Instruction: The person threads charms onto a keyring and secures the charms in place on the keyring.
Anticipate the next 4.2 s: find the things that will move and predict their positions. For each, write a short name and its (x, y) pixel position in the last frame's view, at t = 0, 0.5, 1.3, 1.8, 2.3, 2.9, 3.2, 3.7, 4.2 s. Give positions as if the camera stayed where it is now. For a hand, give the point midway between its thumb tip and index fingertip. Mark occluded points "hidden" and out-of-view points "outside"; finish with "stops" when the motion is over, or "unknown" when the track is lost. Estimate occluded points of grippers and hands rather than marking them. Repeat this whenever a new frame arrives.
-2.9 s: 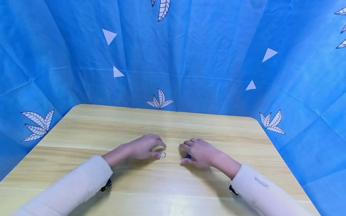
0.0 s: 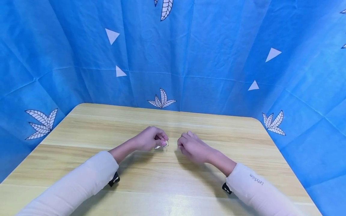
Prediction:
silver key on keyring: (164, 145) (165, 133) (171, 125) stops
small blue charm: hidden (183, 133) (185, 127) stops
left hand: (164, 144) (165, 131) (170, 123) stops
right hand: (178, 148) (177, 135) (177, 127) stops

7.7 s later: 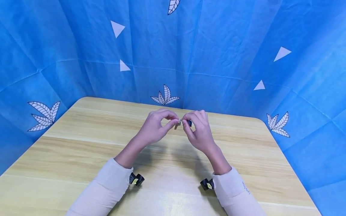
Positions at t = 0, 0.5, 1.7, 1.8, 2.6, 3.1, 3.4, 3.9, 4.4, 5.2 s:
silver key on keyring: (178, 124) (175, 122) (177, 126) (177, 126) (177, 125) (176, 125) (176, 125) (175, 124) (173, 122) (167, 137)
small blue charm: (190, 124) (188, 124) (188, 125) (188, 125) (187, 126) (187, 126) (186, 126) (185, 128) (185, 127) (182, 137)
left hand: (176, 121) (173, 117) (176, 120) (176, 120) (175, 120) (174, 119) (174, 119) (173, 118) (170, 119) (165, 132)
right hand: (181, 120) (179, 121) (179, 122) (179, 122) (179, 123) (178, 123) (178, 124) (176, 124) (176, 125) (172, 139)

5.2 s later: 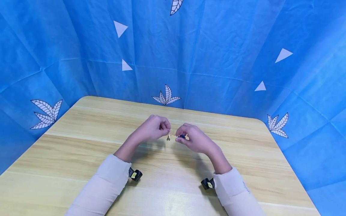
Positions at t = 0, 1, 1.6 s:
silver key on keyring: (169, 136) (170, 146) (170, 150)
small blue charm: (183, 137) (182, 147) (181, 148)
left hand: (166, 132) (167, 144) (166, 147)
right hand: (174, 139) (174, 153) (174, 154)

